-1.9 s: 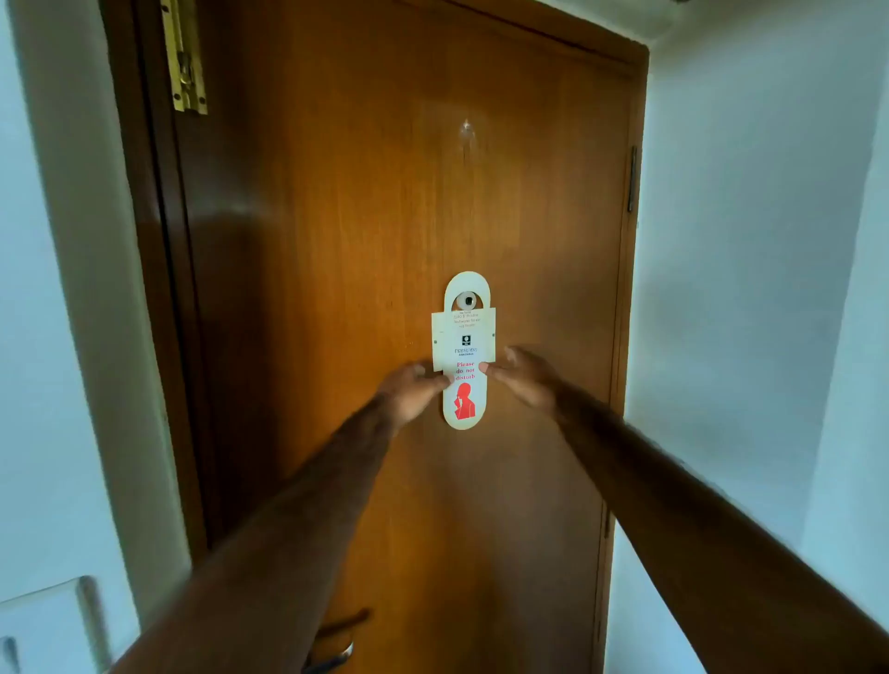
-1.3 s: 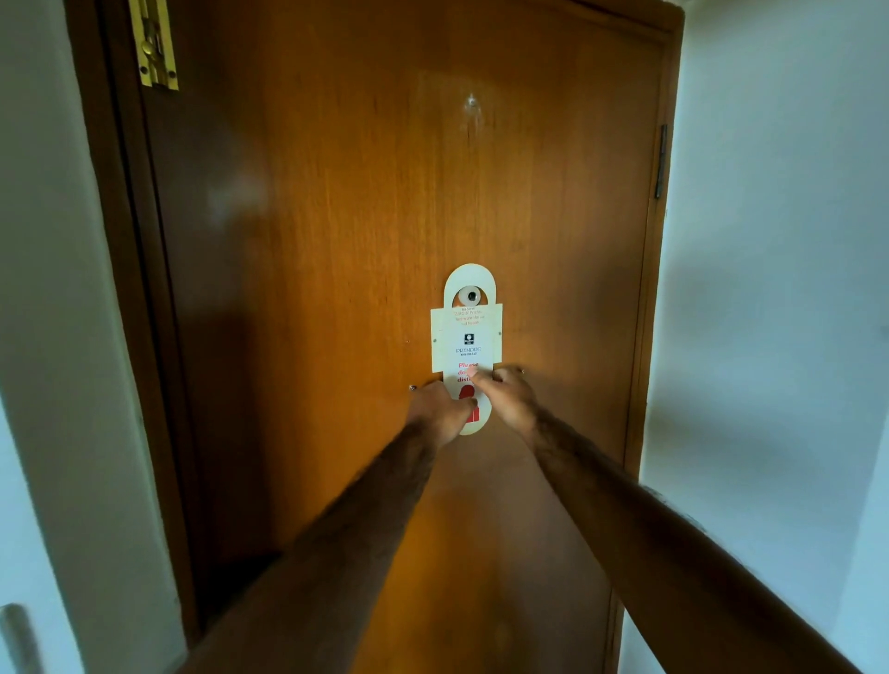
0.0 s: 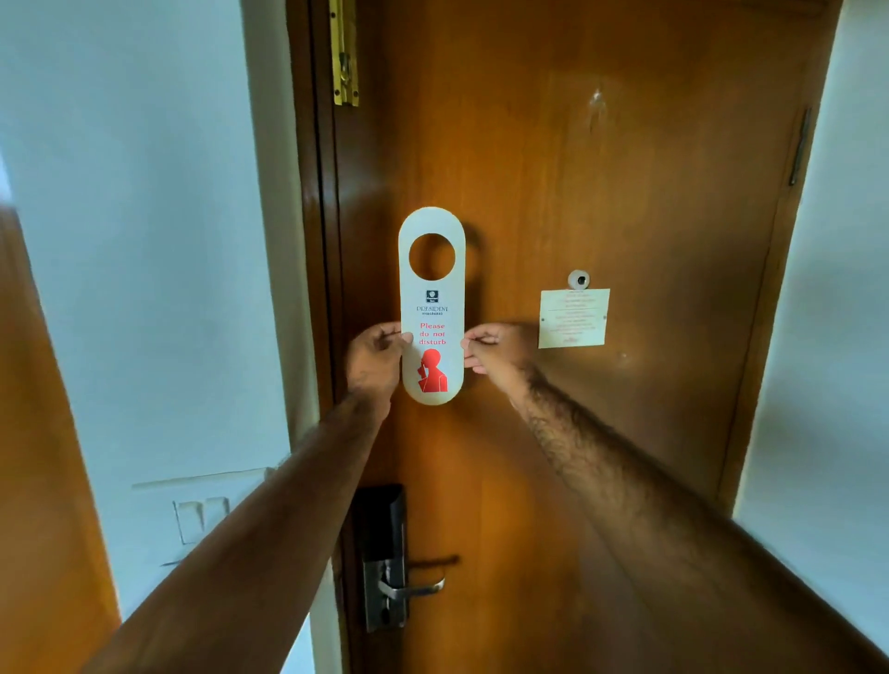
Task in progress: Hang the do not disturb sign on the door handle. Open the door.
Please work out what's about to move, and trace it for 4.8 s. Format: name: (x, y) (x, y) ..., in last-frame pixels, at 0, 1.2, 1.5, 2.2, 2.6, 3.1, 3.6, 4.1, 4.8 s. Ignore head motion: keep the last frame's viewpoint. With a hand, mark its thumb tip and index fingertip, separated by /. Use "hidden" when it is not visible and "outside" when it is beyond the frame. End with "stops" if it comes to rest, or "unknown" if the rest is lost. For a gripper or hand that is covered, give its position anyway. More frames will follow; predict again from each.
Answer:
white do not disturb sign: (432, 306) (387, 396) (388, 397) (387, 409) (379, 428) (386, 477) (336, 541) (337, 647) outside
brown wooden door: (549, 396) (549, 396) (499, 402) (463, 435) (454, 453) (475, 506) (470, 566) outside outside
left hand: (412, 335)/(405, 328) (369, 424)/(367, 420) (368, 425)/(362, 420) (370, 439)/(365, 433) (368, 456)/(363, 449) (377, 499)/(376, 493) (343, 552)/(358, 534) (376, 620)/(399, 593) outside/(478, 665)
right hand: (464, 343)/(466, 338) (387, 599)/(402, 583) (372, 593)/(384, 600) (371, 616)/(407, 638) (353, 644)/(423, 602) outside/(447, 659) outside outside outside

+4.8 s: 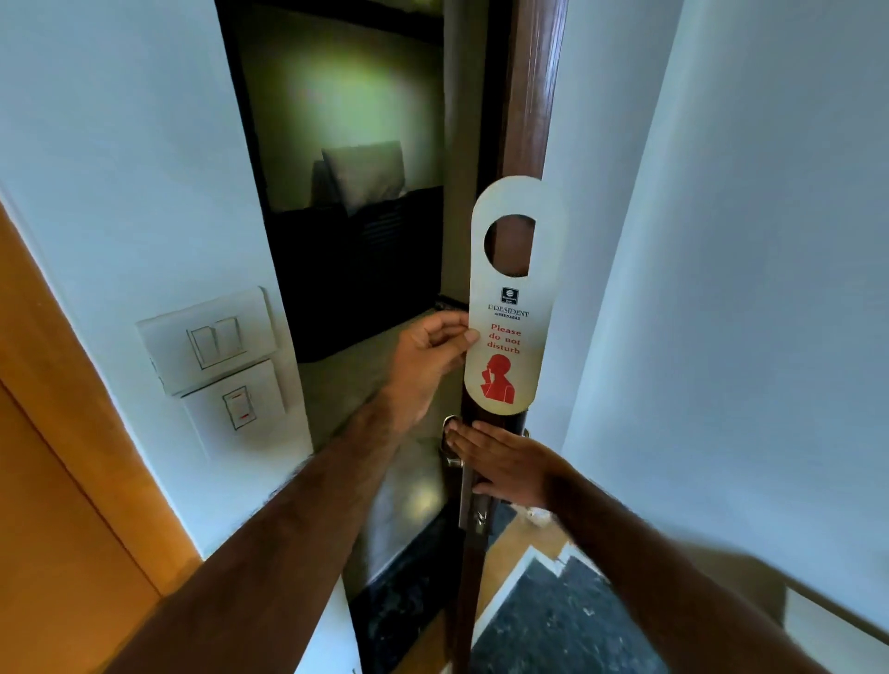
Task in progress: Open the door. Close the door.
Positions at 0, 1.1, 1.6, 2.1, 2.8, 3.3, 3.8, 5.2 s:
white do not disturb sign: (510, 297) (470, 428) (510, 470) (526, 484) (526, 484) hidden hidden hidden
brown wooden door: (503, 327) (561, 329) (578, 331) (566, 333) (534, 330) (456, 323) (421, 297) (401, 243)
left hand: (468, 341)/(469, 329) (465, 447)/(467, 447) (499, 493)/(496, 485) (498, 490)/(484, 446) (615, 323)/(639, 270) (488, 318)/(501, 262) (399, 302)/(405, 259) (332, 252)/(297, 217)
right hand: (475, 478)/(457, 431) (557, 485)/(540, 441) (566, 483)/(550, 440) (565, 483)/(549, 435) (509, 483)/(493, 440) (455, 477)/(425, 456) (436, 465)/(431, 430) (346, 403)/(349, 406)

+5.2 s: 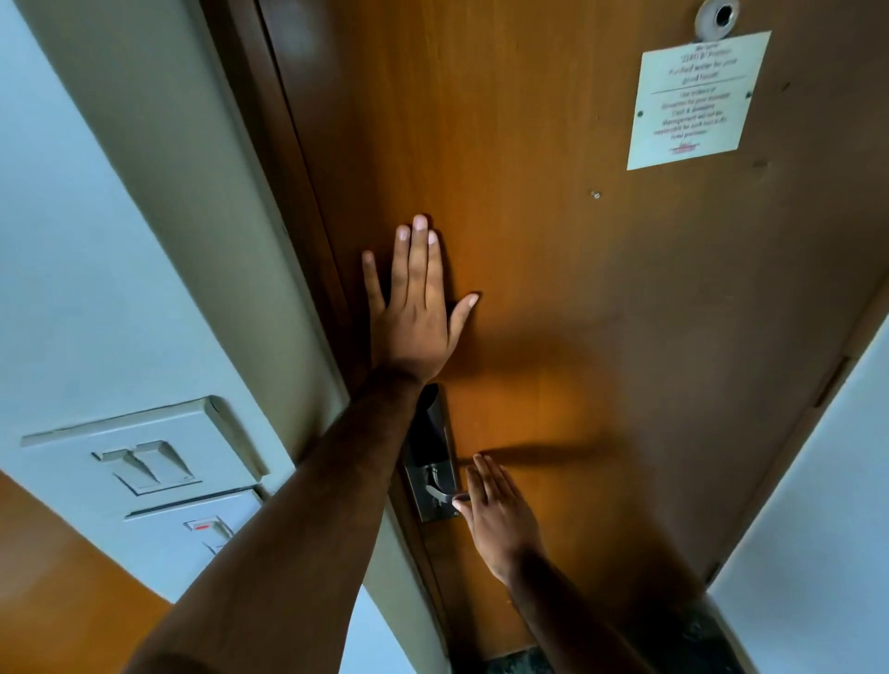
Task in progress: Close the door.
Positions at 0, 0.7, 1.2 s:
right hand: (458, 497)/(476, 490) (454, 487)/(470, 464) (500, 434)/(511, 382)

